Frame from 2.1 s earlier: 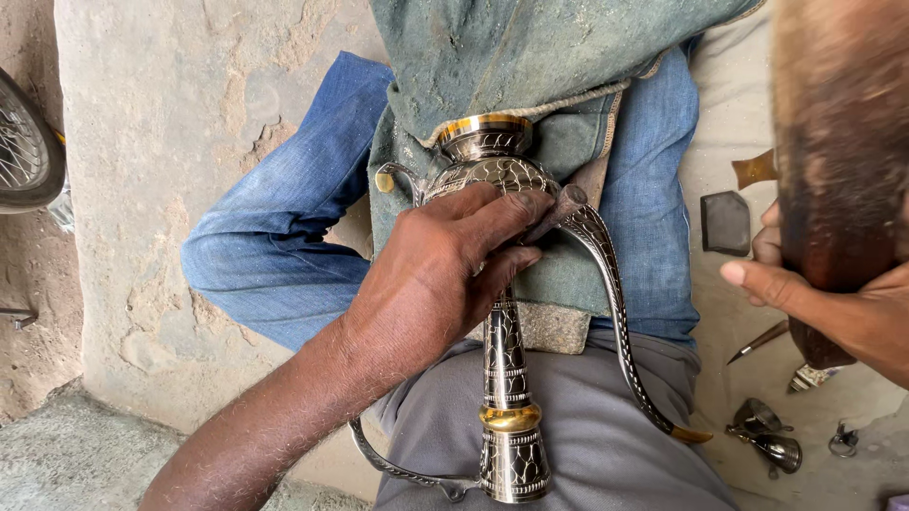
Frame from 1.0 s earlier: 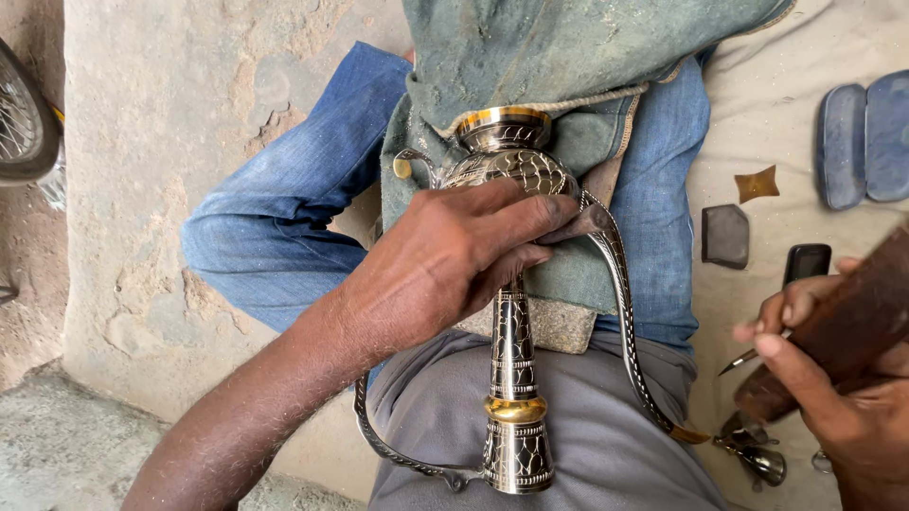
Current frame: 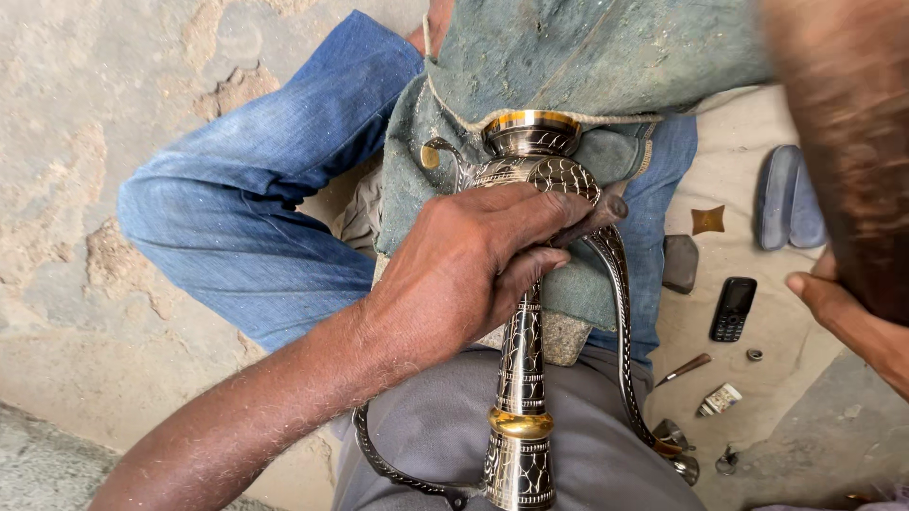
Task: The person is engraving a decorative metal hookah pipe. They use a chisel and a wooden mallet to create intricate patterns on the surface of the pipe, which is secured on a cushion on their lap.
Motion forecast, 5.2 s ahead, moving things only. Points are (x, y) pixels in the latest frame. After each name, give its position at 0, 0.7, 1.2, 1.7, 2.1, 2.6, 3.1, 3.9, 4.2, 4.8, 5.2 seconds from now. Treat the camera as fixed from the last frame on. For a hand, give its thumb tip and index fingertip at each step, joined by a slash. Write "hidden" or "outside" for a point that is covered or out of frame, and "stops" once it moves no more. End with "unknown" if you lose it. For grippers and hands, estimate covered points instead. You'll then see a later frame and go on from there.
small metal chisel: (591, 220) (554, 211) (579, 219) (616, 258) (562, 241) (548, 250) (541, 241) (529, 227) (519, 232) (495, 212) (497, 199)
wooden mallet stick: (852, 156) (891, 250) outside (831, 278) (876, 286) (804, 260) (765, 251) outside (788, 218) (722, 117) outside
left hand: (555, 266)/(581, 206) (547, 263)/(535, 224) (556, 268)/(582, 199) (564, 285)/(622, 243) (547, 273)/(566, 225) (535, 280)/(561, 236) (525, 273)/(523, 236) (524, 275)/(526, 231) (523, 277)/(516, 234) (523, 266)/(480, 244) (523, 262)/(481, 241)
right hand: (786, 276)/(796, 262) (815, 279)/(830, 258) (806, 312)/(824, 285) (760, 382)/(784, 349) (758, 396)/(786, 350) (854, 328)/(881, 255) (863, 318)/(891, 237) (891, 318)/outside (880, 298)/outside (866, 180)/(905, 126) (879, 198)/outside

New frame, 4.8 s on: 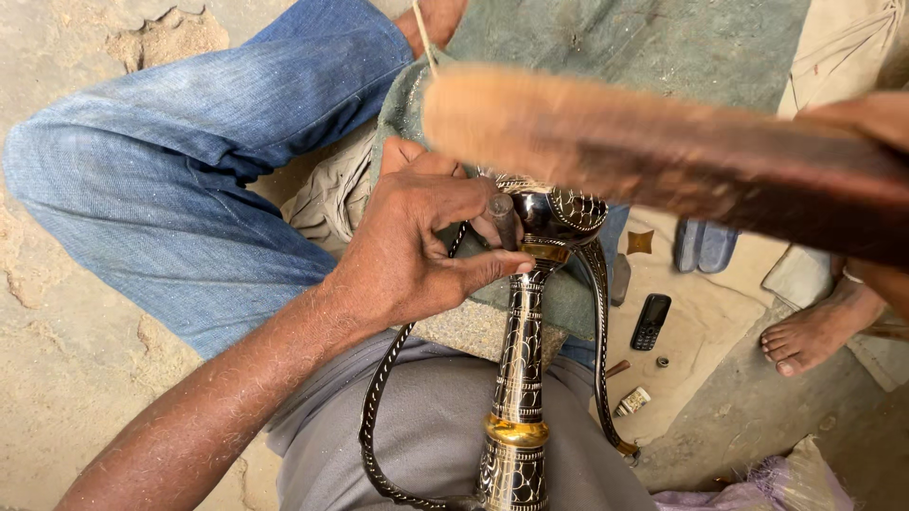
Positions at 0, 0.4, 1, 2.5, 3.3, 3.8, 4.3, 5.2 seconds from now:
small metal chisel: (503, 219) (507, 206) (607, 263) (621, 285) (622, 281) (620, 278) (613, 279) (600, 281)
wooden mallet stick: (675, 156) (897, 61) (824, 331) (700, 333) (689, 334) (712, 315) (646, 318) (754, 321)
left hand: (526, 275)/(485, 249) (525, 271)/(486, 246) (571, 294)/(610, 242) (592, 290)/(644, 262) (574, 295)/(624, 267) (576, 293)/(626, 262) (555, 291)/(620, 257) (561, 298)/(610, 260)
right hand: (778, 224)/(808, 186) (784, 240)/(816, 211) (736, 327)/(770, 316) (697, 386)/(674, 385) (664, 379)/(697, 357) (687, 363)/(718, 337) (681, 358)/(717, 321) (695, 347)/(713, 323)

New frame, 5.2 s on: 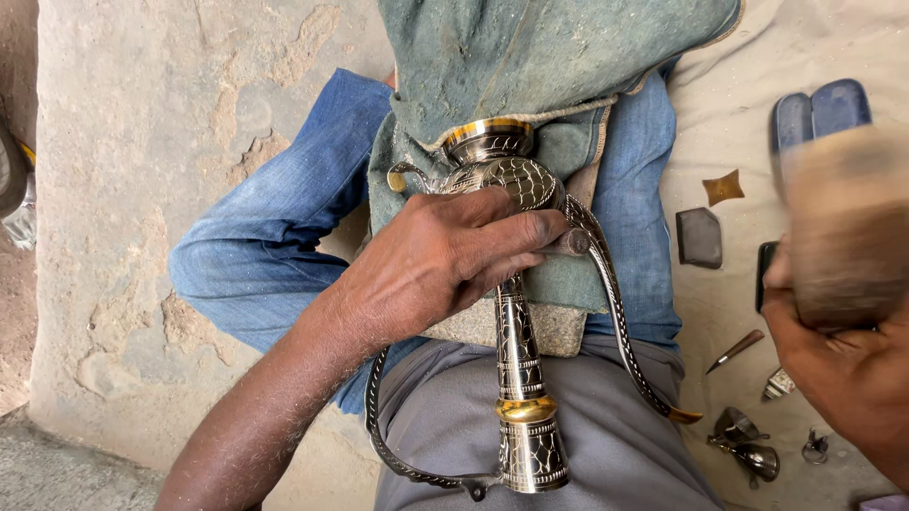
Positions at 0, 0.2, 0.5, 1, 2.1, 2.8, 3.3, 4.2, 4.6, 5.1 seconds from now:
engraved metal hookah pipe: (511, 307) (511, 307) (511, 307) (511, 307) (511, 307) (511, 307) (511, 307) (530, 285) (522, 270) (551, 288)
small metal chisel: (564, 243) (559, 245) (572, 240) (593, 231) (431, 178) (326, 178) (327, 182) hidden hidden outside
wooden mallet stick: (845, 234) (848, 241) (695, 263) (808, 228) (719, 242) (691, 334) stops
left hand: (533, 270)/(563, 220) (533, 268)/(558, 224) (529, 268)/(550, 223) (554, 260)/(584, 223) (467, 208)/(444, 173) (378, 174)/(372, 160) (364, 141)/(359, 122) (422, 149)/(413, 131) (426, 167)/(423, 130) outside
right hand: (771, 285)/(782, 252) (771, 296)/(786, 273) (785, 309)/(792, 276) (775, 297)/(814, 265) (684, 282)/(697, 255) (670, 251)/(682, 220) (721, 260)/(736, 237) (533, 343)/(549, 238) (528, 320)/(535, 233) (566, 351)/(569, 265)

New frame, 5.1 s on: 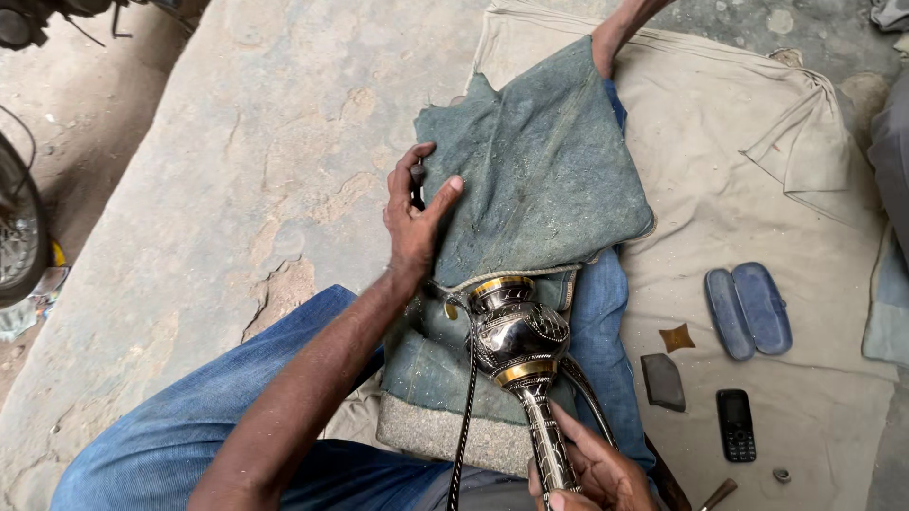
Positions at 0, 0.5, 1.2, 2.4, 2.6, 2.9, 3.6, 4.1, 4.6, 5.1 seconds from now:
engraved metal hookah pipe: (540, 423) (560, 434) (558, 431) (531, 441) (510, 418) (500, 413) (498, 395) stops
small metal chisel: (418, 185) (447, 181) hidden (394, 293) hidden hidden hidden hidden hidden (392, 257)
thin beige rope: (506, 274) (506, 274) (510, 282) (483, 288) (505, 305) (478, 271) (478, 271) (485, 257) (511, 266) (483, 271)
left hand: (461, 182)/(429, 136) (484, 174)/(454, 128) (460, 310)/(466, 279) (451, 315)/(429, 304) (484, 339)/(460, 310) (393, 371)/(382, 348) (474, 443)/(483, 431) (425, 254)/(432, 237) (472, 271)/(490, 249) (407, 260)/(414, 249)
right hand: (554, 488)/(554, 404) (565, 501)/(576, 413) (563, 505)/(571, 408) outside/(548, 404) (502, 486)/(526, 382) (502, 502)/(522, 402) (498, 509)/(531, 401) (491, 510)/(522, 400) outside/(516, 397) (498, 508)/(522, 396)

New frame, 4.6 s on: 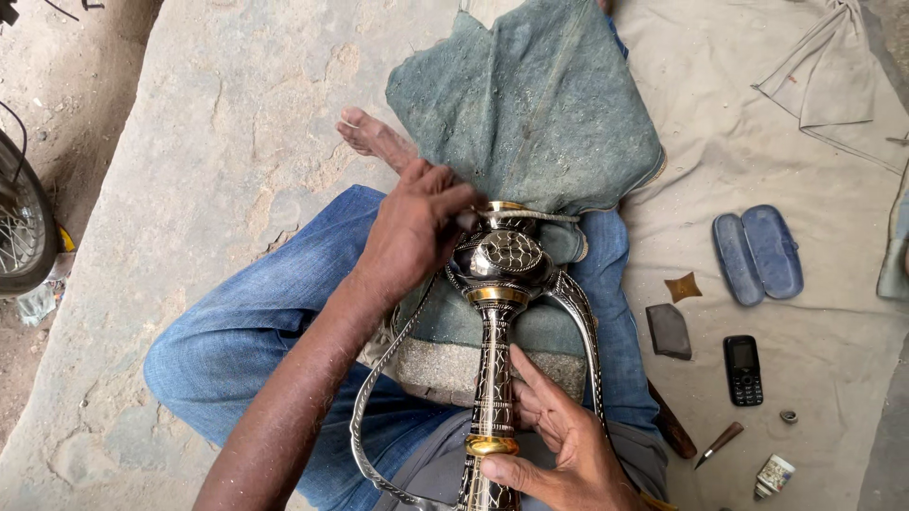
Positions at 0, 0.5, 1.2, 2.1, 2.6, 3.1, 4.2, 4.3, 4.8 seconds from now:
small metal chisel: hidden (382, 213) (457, 218) (576, 291) (541, 269) hidden (487, 244) (489, 244) (517, 254)
wooden mallet stick: (672, 426) (672, 426) hidden (716, 339) (648, 301) (656, 291) (664, 229) (629, 247) (637, 275)
thin beige rope: (504, 214) (476, 222) (504, 233) stops
left hand: (465, 224)/(483, 199) (398, 216)/(404, 204) (477, 251)/(477, 237) (535, 281)/(601, 275) (504, 288)/(553, 245) (498, 290)/(498, 250) (506, 275)/(489, 231) (507, 277)/(492, 228) (519, 288)/(521, 253)
right hand: (489, 461)/(516, 349) (500, 453)/(523, 348) (619, 353)/(624, 332) (646, 366)/(680, 350) (673, 359)/(682, 334) (705, 339)/(716, 297) (718, 306)/(739, 263) (711, 320)/(718, 255) (711, 328)/(706, 288)

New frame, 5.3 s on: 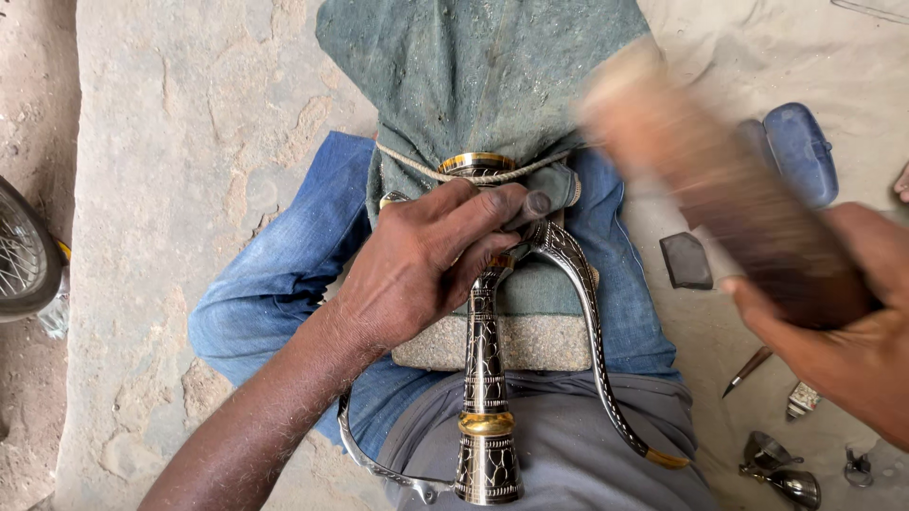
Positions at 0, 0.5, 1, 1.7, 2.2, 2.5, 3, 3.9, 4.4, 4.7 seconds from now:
small metal chisel: (527, 212) (558, 227) (575, 251) (534, 193) (484, 198) (477, 215) (520, 230) (327, 293) (391, 218) (435, 172)
wooden mallet stick: (731, 199) (748, 249) (710, 293) (758, 219) (703, 156) (679, 212) (763, 209) (652, 277) (703, 257) (836, 193)
left hand: (509, 249)/(525, 193) (512, 253)/(554, 202) (516, 252)/(575, 229) (514, 230)/(542, 173) (488, 234)/(476, 190) (482, 239)/(475, 192) (496, 256)/(518, 211) (341, 310)/(326, 274) (422, 248)/(412, 239) (447, 213)/(432, 147)
right hand: (747, 298)/(773, 265) (729, 329)/(749, 310) (686, 337)/(733, 320) (725, 328)/(771, 237) (756, 259)/(740, 170) (783, 255)/(769, 168) (776, 304)/(801, 248) (620, 357)/(637, 327) (672, 328)/(680, 283) (731, 318)/(745, 256)

